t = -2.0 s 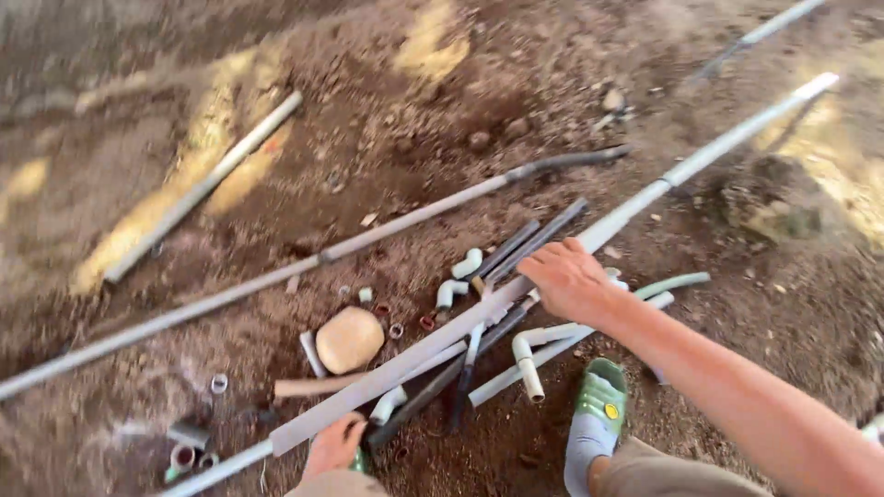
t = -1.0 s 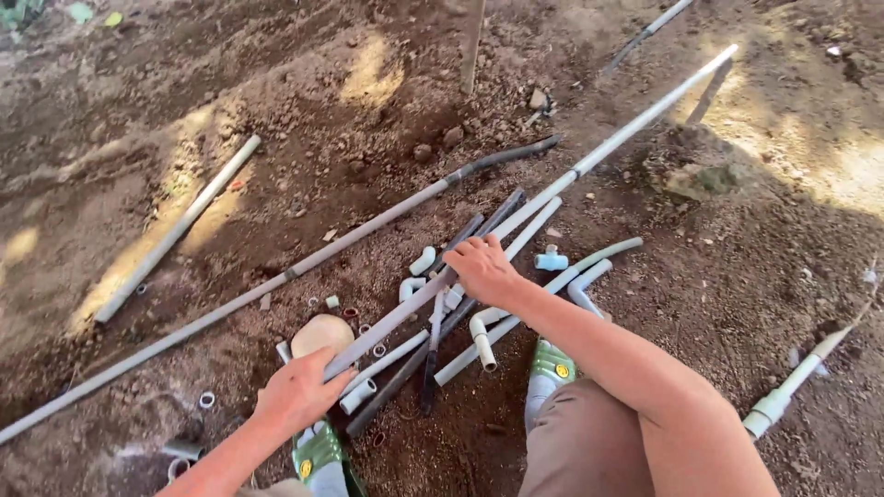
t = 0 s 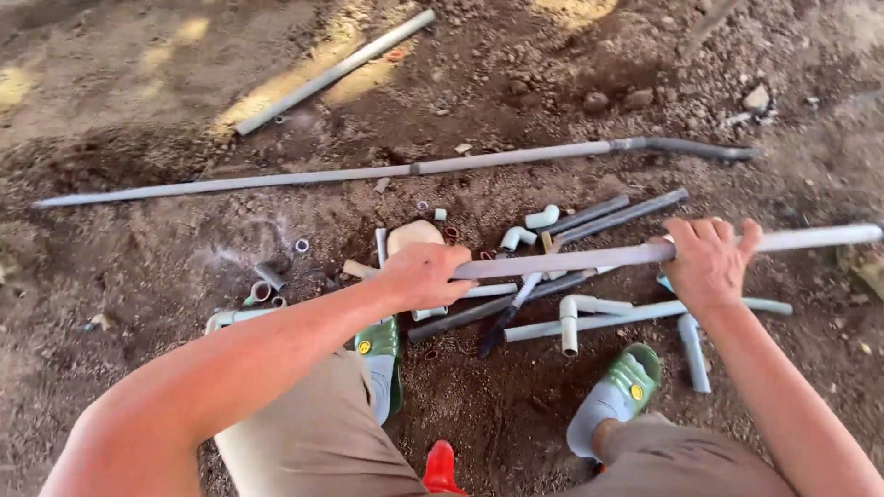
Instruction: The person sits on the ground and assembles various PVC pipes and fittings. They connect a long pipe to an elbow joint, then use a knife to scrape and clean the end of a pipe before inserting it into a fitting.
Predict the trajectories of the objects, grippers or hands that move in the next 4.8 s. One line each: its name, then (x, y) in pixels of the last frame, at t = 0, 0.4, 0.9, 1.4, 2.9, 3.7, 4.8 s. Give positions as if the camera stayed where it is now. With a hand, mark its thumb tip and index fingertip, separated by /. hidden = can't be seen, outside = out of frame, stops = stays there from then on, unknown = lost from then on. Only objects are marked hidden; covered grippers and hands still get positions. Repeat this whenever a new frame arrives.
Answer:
long pale PVC pipe with dark joint ring: (718, 246) (763, 198) (710, 196) (684, 213) stops
grey PVC pipe with elbow on one end: (283, 312) (283, 312) (283, 312) (283, 312) (359, 278) (366, 265) (300, 225)
left hand: (466, 285)/(450, 273) (499, 255)/(481, 246) (487, 247)/(488, 230) (479, 296)/(476, 292) (478, 333)/(468, 318) (447, 247)/(446, 223) (408, 252)/(416, 236)
right hand: (669, 247)/(673, 225) (647, 233)/(652, 213) (621, 286)/(622, 263) (421, 458)/(418, 462) (447, 283)/(452, 288) (441, 313)/(443, 306) (465, 252)/(475, 226)

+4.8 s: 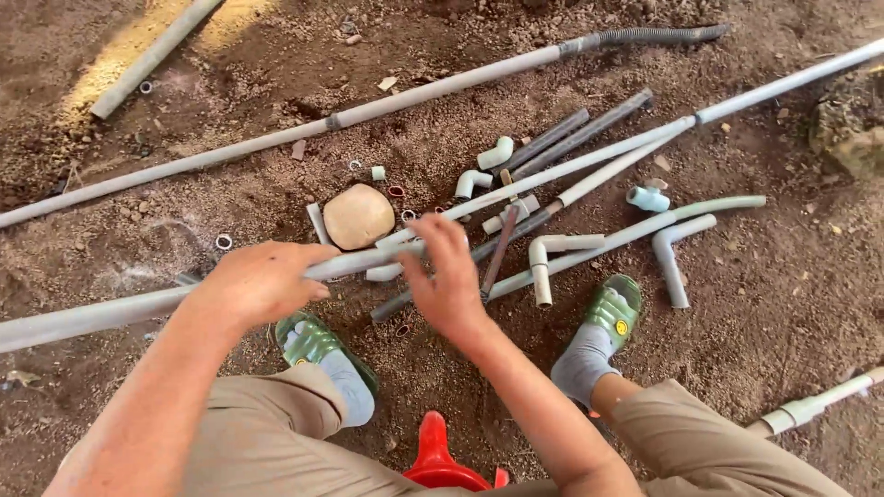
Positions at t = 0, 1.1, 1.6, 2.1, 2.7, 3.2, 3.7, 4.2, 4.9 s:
grey PVC pipe with elbow on one end: (138, 306) (190, 302) (190, 302) (203, 293) (231, 278) (231, 314) (244, 312) stops
short light grey PVC pipe: (615, 167) (615, 167) (641, 154) (653, 153) (861, 124) outside (627, 3) (597, 124) (558, 146)
dark grey pipe with worn brown tip: (477, 254) (461, 262) (473, 281) (478, 269) (513, 225) (478, 223) (385, 228) (160, 271) (166, 269)
left hand: (318, 285)/(329, 249) (335, 286)/(344, 243) (344, 285)/(351, 244) (358, 278)/(364, 235) (346, 275)/(349, 234) (375, 246)/(356, 174) (432, 208)/(413, 187) (381, 207)/(364, 197) (380, 218)/(361, 205)
right hand: (401, 252)/(404, 221) (486, 231)/(517, 241) (510, 245)/(518, 247) (510, 226)/(507, 229) (551, 201)/(555, 198) (497, 202)/(504, 190) (388, 275)/(397, 253) (654, 139)/(666, 126) outside/(852, 86)

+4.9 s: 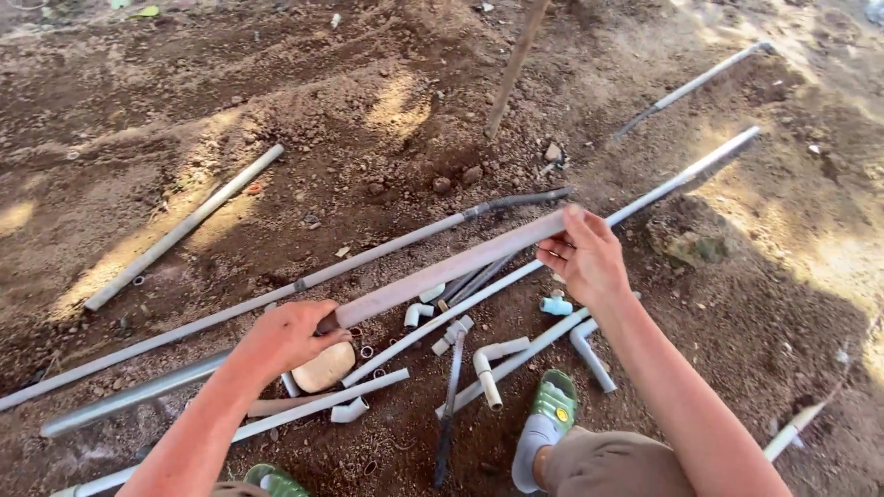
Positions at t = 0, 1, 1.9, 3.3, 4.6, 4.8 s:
grey PVC pipe with elbow on one end: (242, 432) (242, 432) (242, 432) (306, 407) (738, 107) (739, 137)
short light grey PVC pipe: (453, 268) (463, 263) (507, 264) (434, 237) (407, 272) (410, 276)
dark grey pipe with worn brown tip: (186, 376) (197, 393) (227, 402) (213, 358) stops
left hand: (342, 333)/(328, 328) (350, 355)/(340, 313) (387, 370)/(377, 305) (344, 302)/(334, 286) (328, 327)/(313, 322) (330, 331)/(315, 325)
right hand: (571, 203)/(573, 211) (564, 205)/(571, 200) (546, 227)/(541, 231) (396, 387)/(392, 383) (610, 193)/(606, 185) (631, 181)/(629, 179)

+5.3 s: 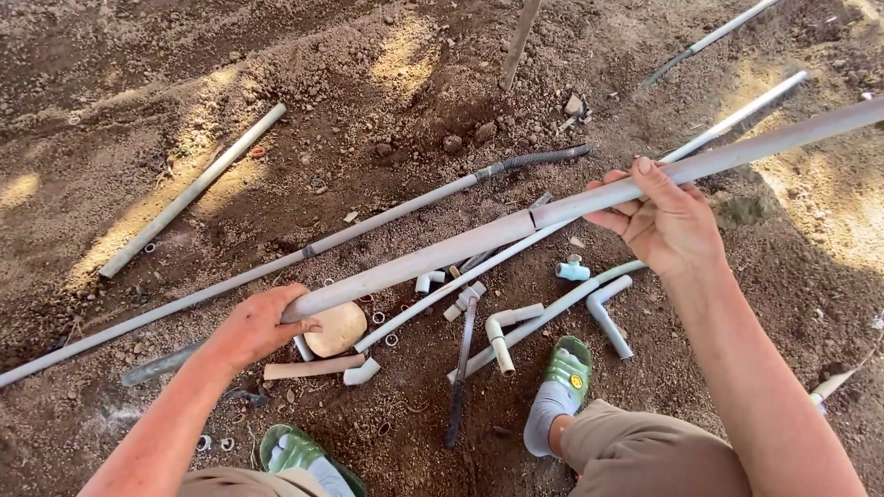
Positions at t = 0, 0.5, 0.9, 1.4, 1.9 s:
grey PVC pipe with elbow on one end: (808, 131) (785, 133) (786, 145) (784, 138) (801, 129)
dark grey pipe with worn brown tip: (191, 353) (182, 361) (179, 361) (170, 382) (168, 390)
right hand: (647, 163)/(636, 164) (652, 158)/(640, 161) (644, 160)/(636, 163) (640, 159)/(632, 170) (629, 163)/(625, 171)

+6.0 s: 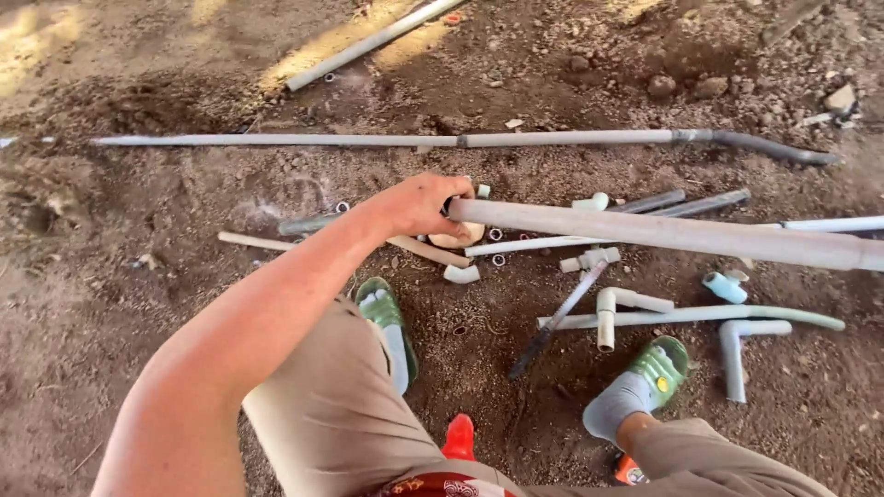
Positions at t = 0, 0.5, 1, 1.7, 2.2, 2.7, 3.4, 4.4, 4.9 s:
grey PVC pipe with elbow on one end: hidden hidden outside outside outside outside (815, 210) (883, 212) (794, 194)
short light grey PVC pipe: (642, 229) (630, 233) (508, 212) (521, 196) (508, 190) (456, 176) (360, 180) (418, 221) (396, 233)
dark grey pipe with worn brown tip: (331, 222) (317, 216) (239, 205) (362, 257) stops
left hand: (471, 241)/(471, 205) (468, 261)/(454, 223) (396, 235)/(396, 220) (424, 203)/(418, 190) (433, 200)/(423, 188) (409, 180)/(413, 160) (453, 198)/(453, 190) (491, 238)/(473, 221) (496, 250)/(479, 242)

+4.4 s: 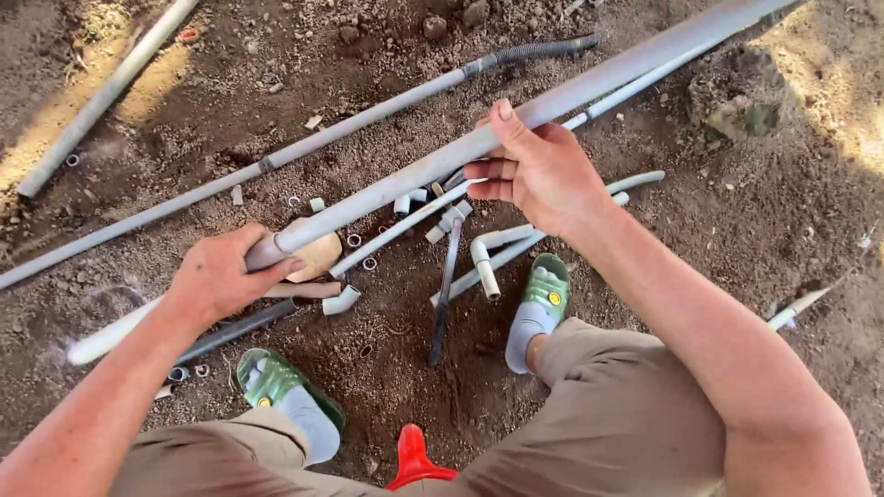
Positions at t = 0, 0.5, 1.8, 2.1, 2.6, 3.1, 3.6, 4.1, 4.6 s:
grey PVC pipe with elbow on one end: (566, 97) (528, 100) (603, 179) (477, 164) (488, 152) (554, 189) (582, 240) (604, 278) (536, 172)
short light grey PVC pipe: (159, 311) (177, 321) (194, 311) (188, 309) (136, 311) (154, 300) (167, 283) (169, 282) (58, 285)
left hand: (293, 268)/(267, 260) (310, 275)/(289, 275) (370, 280)/(340, 256) (343, 253)/(320, 241) (328, 241)/(290, 242) (352, 260)/(322, 250) (368, 273)/(334, 268) (400, 282)/(371, 276) (304, 241)/(290, 225)
right hand: (500, 109)/(476, 135) (447, 372)/(450, 338) (457, 242)/(442, 203) (441, 172)/(418, 175) (431, 262)/(416, 232) (445, 248)/(431, 199) (453, 258)/(467, 236) (432, 287)/(443, 266) (478, 199)/(481, 176)

